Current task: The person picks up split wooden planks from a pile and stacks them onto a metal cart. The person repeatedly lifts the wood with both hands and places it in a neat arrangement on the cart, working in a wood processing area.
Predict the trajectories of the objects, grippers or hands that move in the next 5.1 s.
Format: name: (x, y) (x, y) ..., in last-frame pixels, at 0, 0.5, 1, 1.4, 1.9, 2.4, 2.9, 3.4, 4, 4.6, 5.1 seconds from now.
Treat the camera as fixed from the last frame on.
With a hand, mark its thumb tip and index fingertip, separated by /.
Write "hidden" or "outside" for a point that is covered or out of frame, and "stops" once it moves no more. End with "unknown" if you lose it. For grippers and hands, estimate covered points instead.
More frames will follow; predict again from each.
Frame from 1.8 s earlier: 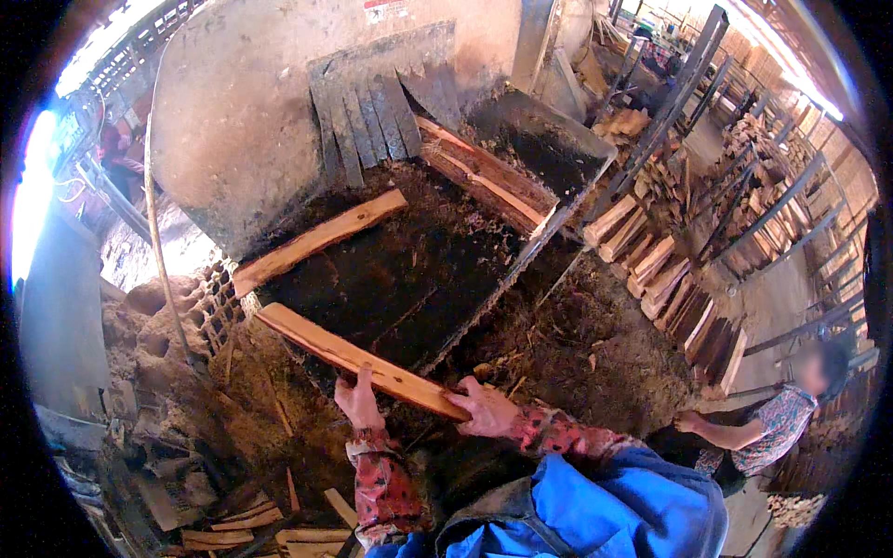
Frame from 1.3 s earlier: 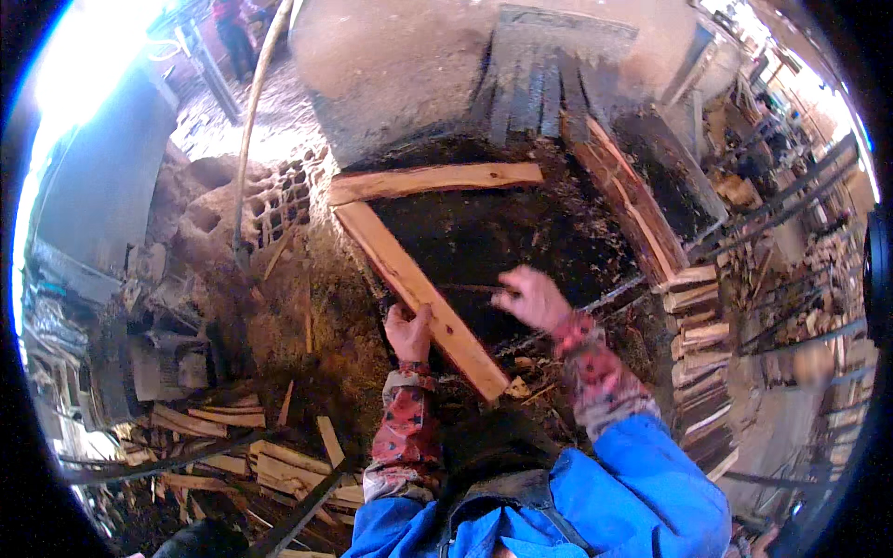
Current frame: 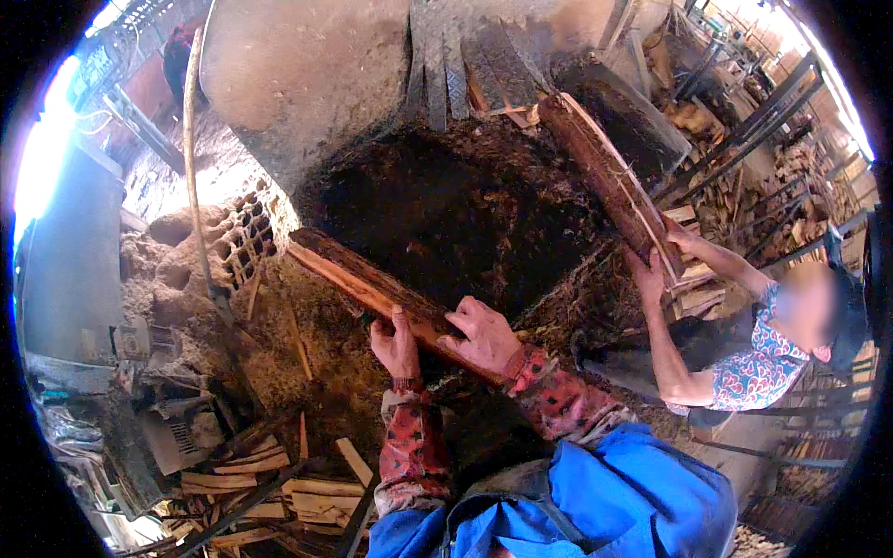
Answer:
flat slab with dark bark back: (398, 296) (392, 305) (408, 313) (405, 316) (407, 321) (422, 320) (413, 312) (436, 327) (447, 319) (482, 309) (468, 312)
thick pale plank with bark edge: hidden (516, 133) (516, 133) (517, 143) (529, 195) (586, 353) (629, 489) (709, 466) (759, 397) hidden hidden
left hand: (395, 307)/(394, 314) (408, 312)/(394, 312) (404, 314)/(390, 313) (401, 315)/(388, 315) (396, 315)/(382, 314) (398, 306)/(377, 304) (407, 300)/(395, 303) (449, 321)/(434, 326) (477, 318)/(463, 319) (491, 295)/(477, 285) (465, 307)/(437, 295)
right hand: (449, 336)/(453, 318) (457, 363)/(450, 333) (503, 262)/(509, 252) (538, 161)/(534, 158) (554, 256)/(554, 240) (600, 448)/(605, 433) (612, 522)/(611, 522) (690, 493)/(685, 492) (661, 446)/(658, 445) (611, 441)/(608, 445) (604, 404)/(606, 397)

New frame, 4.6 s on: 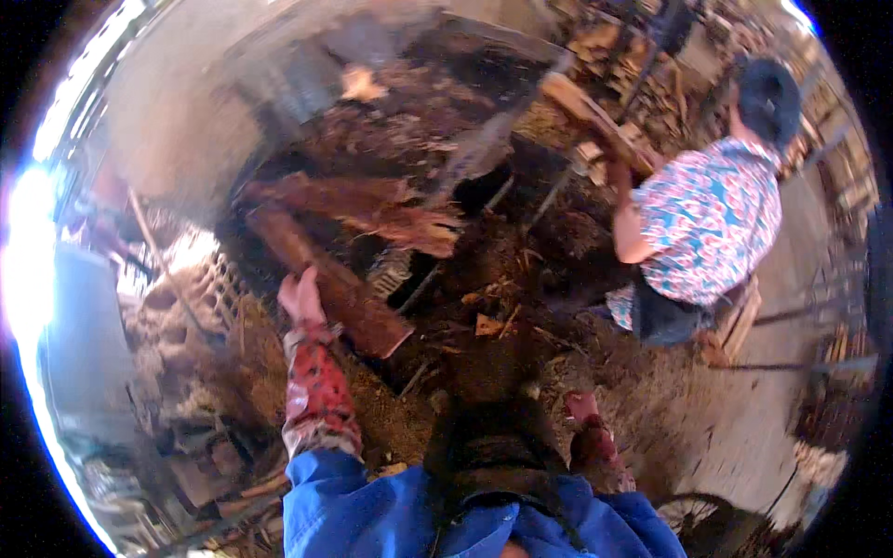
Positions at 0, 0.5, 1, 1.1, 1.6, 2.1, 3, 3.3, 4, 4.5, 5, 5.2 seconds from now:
flat slab with dark bark back: (328, 282) (331, 291) (312, 290) (312, 287) (309, 284) hidden hidden hidden hidden hidden hidden hidden
ragged reddish bark slab: (360, 206) (360, 206) (310, 227) (300, 229) (263, 236) (248, 269) stops
narrow pale yellow plank: hidden hidden hidden hidden hidden (307, 181) (313, 222) (296, 226) (294, 260) (294, 260) hidden hidden
wide brown bark slab: hidden hidden hidden hidden hidden hidden hidden (312, 158) (316, 188) (328, 204) (284, 257) (282, 255)
left hand: (313, 266)/(309, 263) (321, 284)/(309, 283) (312, 290)/(304, 283) (310, 291)/(305, 285) (301, 288)/(303, 286) (301, 277)/(296, 280) (309, 274)/(302, 281) (311, 274)/(301, 280) (304, 280)/(298, 282) (307, 289)/(299, 290) stops
right hand: (569, 393)/(568, 398) (498, 349)/(503, 341) (412, 266)/(424, 248) (403, 269)/(415, 254) (375, 295)/(388, 283) (347, 288)/(352, 272) (377, 275)/(368, 226) (366, 290)/(361, 241) (362, 252)/(361, 211) (379, 235)/(372, 216) (352, 288)/(344, 263) (426, 158)/(431, 144)

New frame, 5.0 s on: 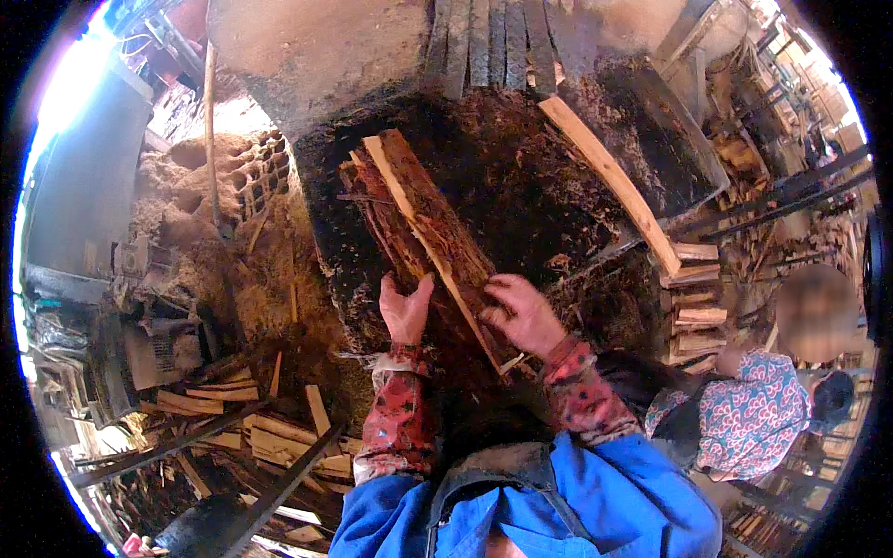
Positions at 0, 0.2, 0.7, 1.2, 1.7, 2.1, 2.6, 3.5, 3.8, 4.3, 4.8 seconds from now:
broad pale plank with knots: (614, 179) (614, 179) (600, 204) (525, 257) (400, 256) (400, 256) (406, 256) (412, 256) (415, 261) (407, 254) (407, 254)
thin tapered bark strip: hidden hidden hidden hidden hidden hidden hidden (489, 201) (514, 216) (445, 259) (443, 262)
right hand: (491, 312)/(495, 283) (607, 228)/(616, 216) (623, 270)/(629, 265) (560, 336)/(568, 332) (463, 316)/(475, 285) (480, 335)/(485, 311) (479, 338)/(481, 313) (529, 266)/(540, 240) (544, 258)/(550, 249) (497, 322)/(503, 294) (486, 332)/(493, 304)

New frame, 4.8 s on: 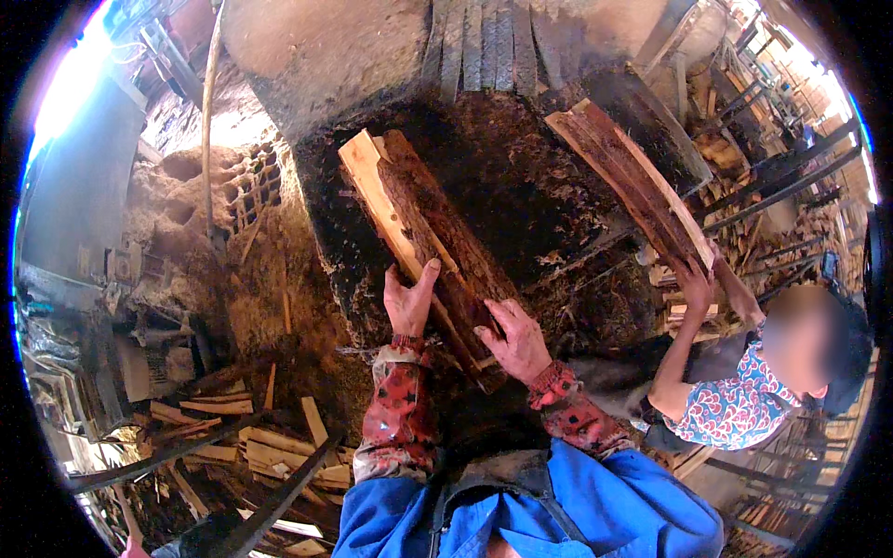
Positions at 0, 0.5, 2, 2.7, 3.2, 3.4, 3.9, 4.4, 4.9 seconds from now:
thin orange-faced slab: hidden hidden (456, 206) (459, 217) (462, 222) (463, 221) (471, 228) stops
flat dark bark slab: hidden hidden hidden hidden hidden hidden (516, 186) (519, 195) (534, 219)
right hand: (484, 329)/(490, 301) (482, 333)/(490, 306) (503, 292)/(505, 267) (488, 314)/(499, 281) (488, 317)/(501, 285) (490, 316)/(502, 284) (510, 298)/(516, 271) (530, 264)/(543, 231) (552, 290)/(574, 252)

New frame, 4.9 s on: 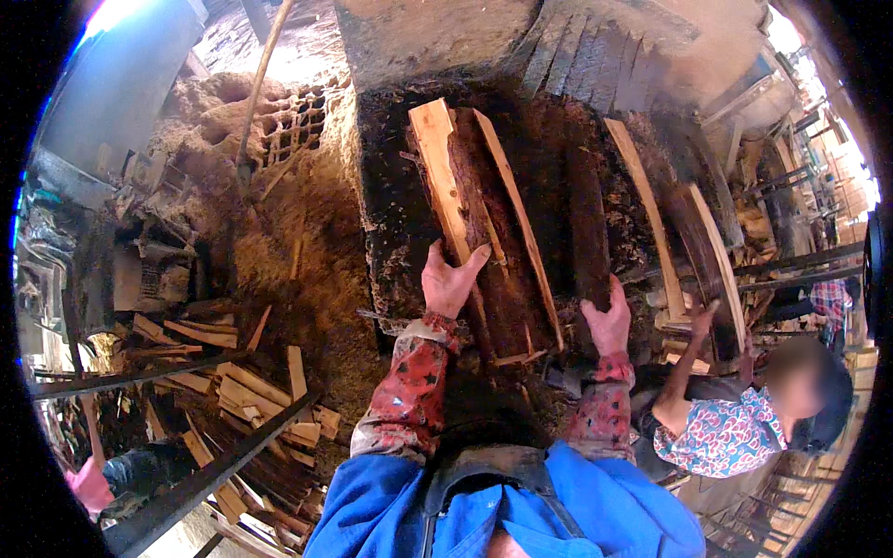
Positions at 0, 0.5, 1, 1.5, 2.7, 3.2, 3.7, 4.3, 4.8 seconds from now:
flat dark bark slab: (590, 230) (505, 209) (523, 208) stops
slender tan plank: (652, 209) (652, 209) (659, 230) (614, 245) (521, 181) (523, 178) (535, 176) (541, 192) (516, 182)
thick split plank with large knot: hidden hidden hidden hidden hidden hidden (660, 166) (660, 166) (642, 171)
right hand: (584, 302)/(612, 272) (521, 289)/(534, 264) (654, 297)/(675, 278) (603, 335)/(626, 312) (516, 294)/(539, 266) (518, 288)/(539, 262) (517, 282)/(538, 256) (532, 281)/(545, 261) (634, 233)/(657, 215)

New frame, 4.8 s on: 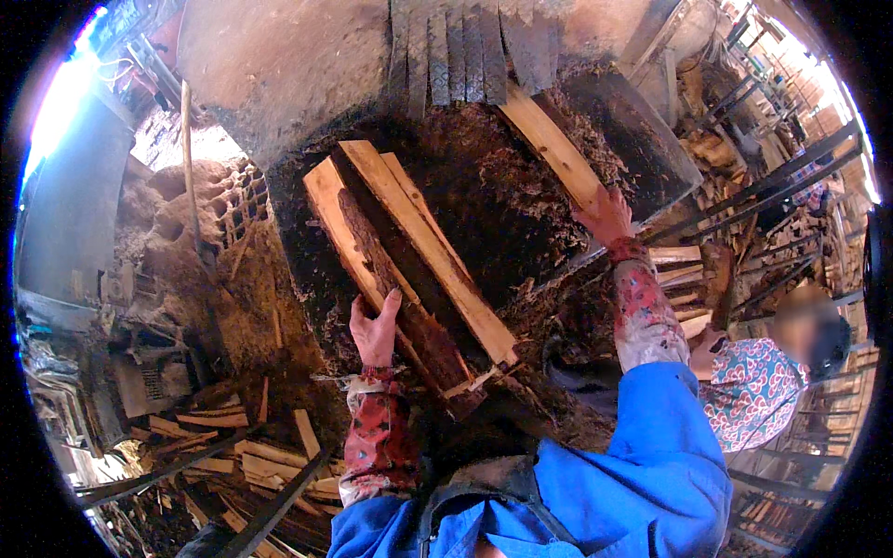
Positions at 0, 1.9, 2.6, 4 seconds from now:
thick split plank with large knot: (555, 151) (464, 309) (479, 385) (517, 510)
left hand: (393, 294)/(378, 290) (457, 317)/(418, 286) (375, 261)/(364, 244) (433, 474)/(434, 466)
right hand: (577, 216)/(599, 188) (500, 412)/(494, 393) (506, 476)/(499, 447) (534, 531)/(544, 525)

